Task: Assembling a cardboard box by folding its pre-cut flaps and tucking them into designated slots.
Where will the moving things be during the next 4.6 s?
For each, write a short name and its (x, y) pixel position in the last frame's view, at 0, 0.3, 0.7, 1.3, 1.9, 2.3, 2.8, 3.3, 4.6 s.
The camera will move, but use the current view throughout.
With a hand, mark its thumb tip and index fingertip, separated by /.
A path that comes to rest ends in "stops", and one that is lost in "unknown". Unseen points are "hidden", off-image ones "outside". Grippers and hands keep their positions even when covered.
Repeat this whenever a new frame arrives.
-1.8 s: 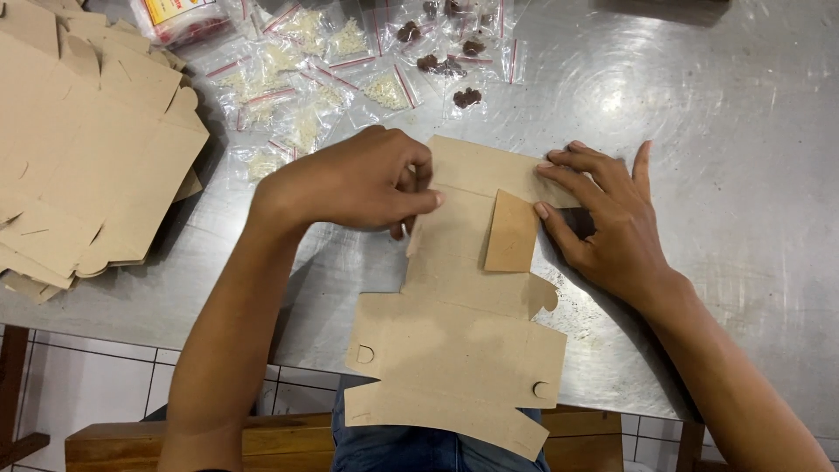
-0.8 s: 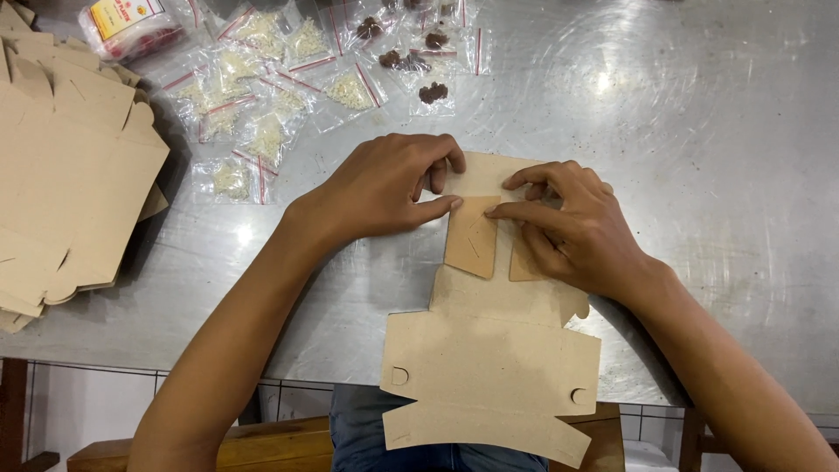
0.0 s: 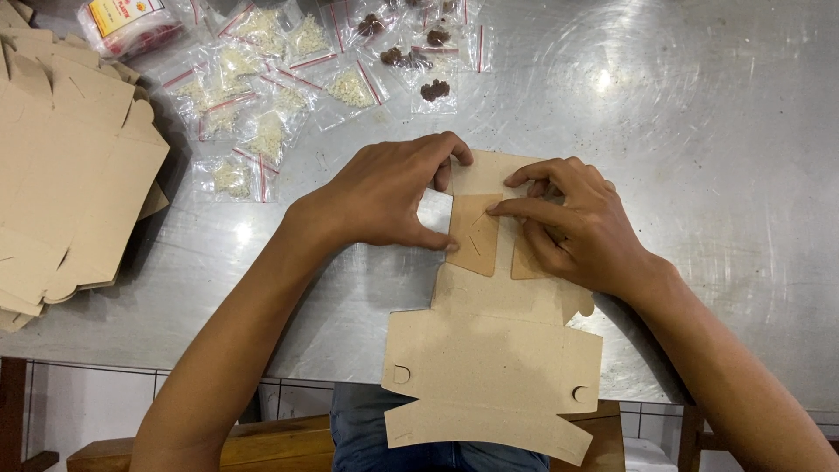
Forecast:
left hand: (448, 249)/(463, 166) (451, 227)/(463, 162) (449, 203)/(462, 162) (447, 248)/(465, 170) (450, 256)/(464, 169) (450, 212)/(464, 166) (451, 232)/(465, 167) (443, 266)/(467, 162) (445, 258)/(466, 163)

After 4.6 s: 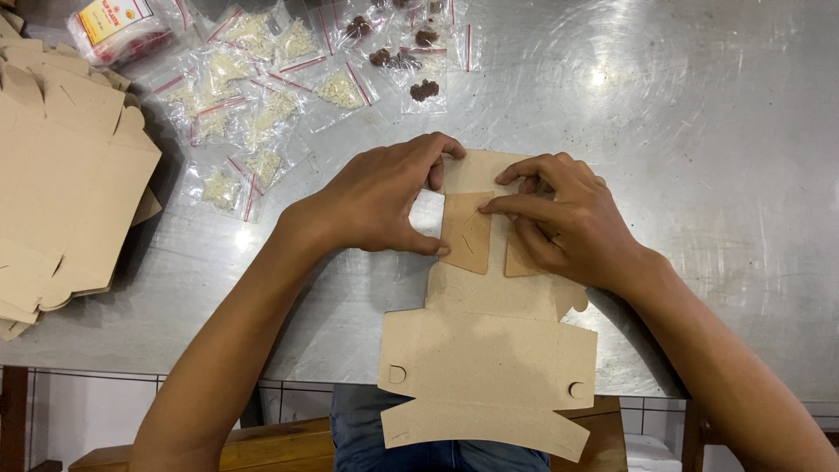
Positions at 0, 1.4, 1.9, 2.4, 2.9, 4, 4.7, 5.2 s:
die-cut brown cardboard box blank: (492, 294) (493, 293) (493, 294) (492, 294) (496, 301) (631, 250) (467, 209) (457, 201)
left hand: (438, 256)/(456, 162) (439, 238)/(457, 160) (442, 245)/(458, 160) (443, 206)/(455, 162) (444, 233)/(455, 172) (412, 215)/(432, 259) (420, 266)/(427, 255) (478, 227)/(466, 215)
right hand: (518, 207)/(492, 208) (520, 208)/(493, 210) (518, 207)/(495, 210) (518, 208)/(493, 209) (530, 212)/(554, 171) (811, 150)/(823, 168) (578, 275)/(551, 278) (517, 271)/(511, 178)

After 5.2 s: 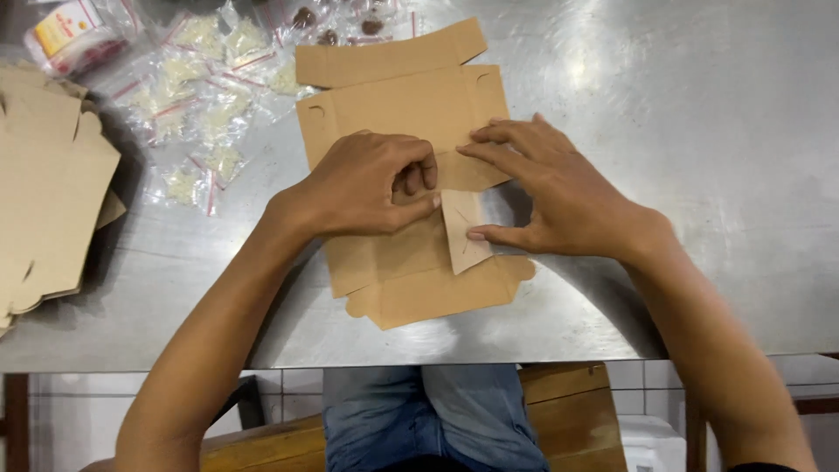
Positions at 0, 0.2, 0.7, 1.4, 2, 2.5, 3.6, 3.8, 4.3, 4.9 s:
left hand: (432, 201)/(421, 191) (445, 216)/(420, 190) (454, 226)/(419, 189) (455, 225)/(418, 190) (455, 226)/(418, 189) (453, 227)/(418, 190) (344, 269)/(324, 234) (370, 261)/(344, 220) (369, 227)/(325, 132) (382, 256)/(348, 147)
right hand: (473, 241)/(457, 150) (479, 245)/(460, 148) (476, 204)/(467, 140) (483, 236)/(460, 145) (479, 236)/(460, 140) (473, 195)/(465, 136) (476, 253)/(448, 169) (459, 231)/(436, 164) (468, 223)/(403, 225) (472, 220)/(402, 222)

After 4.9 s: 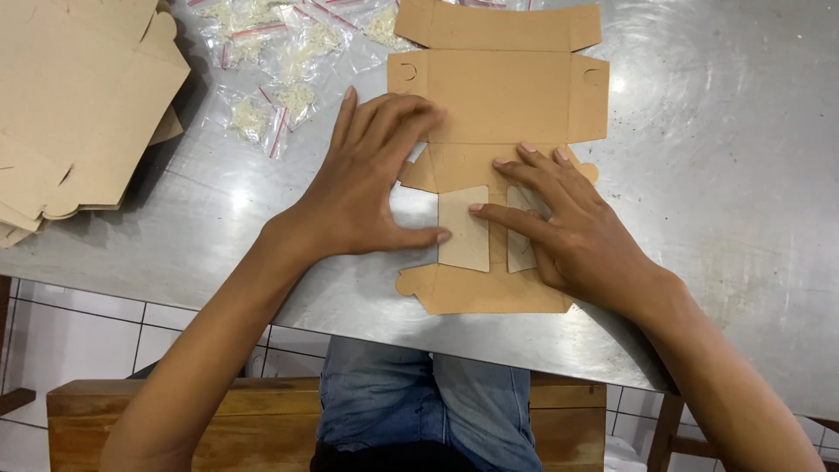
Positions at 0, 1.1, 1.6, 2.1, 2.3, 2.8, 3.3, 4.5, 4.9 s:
left hand: (450, 241)/(444, 118) (444, 202)/(447, 132) (445, 262)/(451, 128) (445, 223)/(449, 129) (440, 199)/(449, 130) (448, 246)/(452, 126) (447, 248)/(453, 124) (448, 257)/(450, 117) (448, 250)/(451, 117)
right hand: (549, 223)/(481, 210) (545, 234)/(468, 214) (538, 234)/(470, 216) (538, 239)/(469, 213) (537, 235)/(469, 213) stops

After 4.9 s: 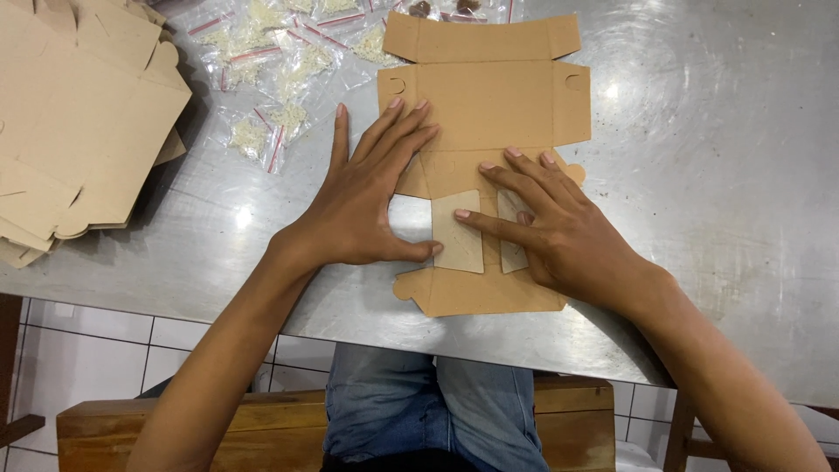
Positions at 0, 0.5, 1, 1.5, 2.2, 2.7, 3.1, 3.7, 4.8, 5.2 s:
die-cut brown cardboard box blank: (488, 168) (486, 170) (513, 175) (538, 137) (444, 187) (457, 199) (444, 198) (431, 203) stops
left hand: (441, 254)/(437, 127) (434, 205)/(434, 119) (434, 233)/(441, 225) (421, 78)/(393, 70) (480, 97)/(495, 85) (492, 151)/(525, 103) (532, 136)/(526, 92) (514, 186)/(534, 137) (515, 290)/(543, 123) (514, 286)/(530, 158)
right hand: (532, 231)/(463, 217) (556, 206)/(520, 208) (604, 194)/(613, 185) (563, 269)/(555, 248) (619, 159)/(602, 164) (620, 164)/(602, 159) (538, 213)/(537, 183) (558, 215)/(552, 169) (529, 210)/(590, 76) (541, 160)/(603, 68)

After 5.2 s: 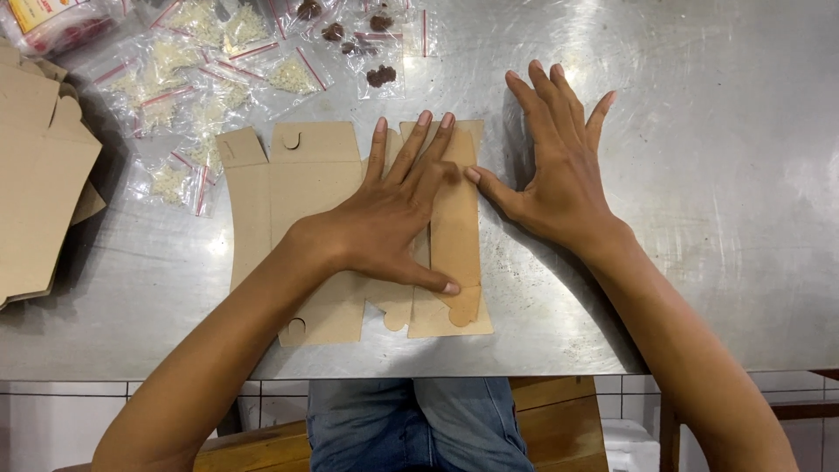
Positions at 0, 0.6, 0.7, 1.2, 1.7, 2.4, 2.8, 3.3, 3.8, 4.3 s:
left hand: (459, 300)/(459, 170) (455, 297)/(442, 209) (453, 296)/(439, 213) (453, 295)/(441, 208) (453, 296)/(441, 211) (452, 296)/(438, 213) (453, 297)/(442, 207) (454, 297)/(442, 206) (454, 296)/(440, 211) (452, 296)/(445, 204)
right hand: (469, 171)/(511, 76) (469, 223)/(491, 98) (466, 242)/(487, 104) (467, 290)/(467, 133) (464, 241)/(468, 129) (467, 169)/(474, 124) (469, 217)/(473, 120) (464, 280)/(464, 125) (460, 261)/(470, 116) (466, 195)/(477, 113)

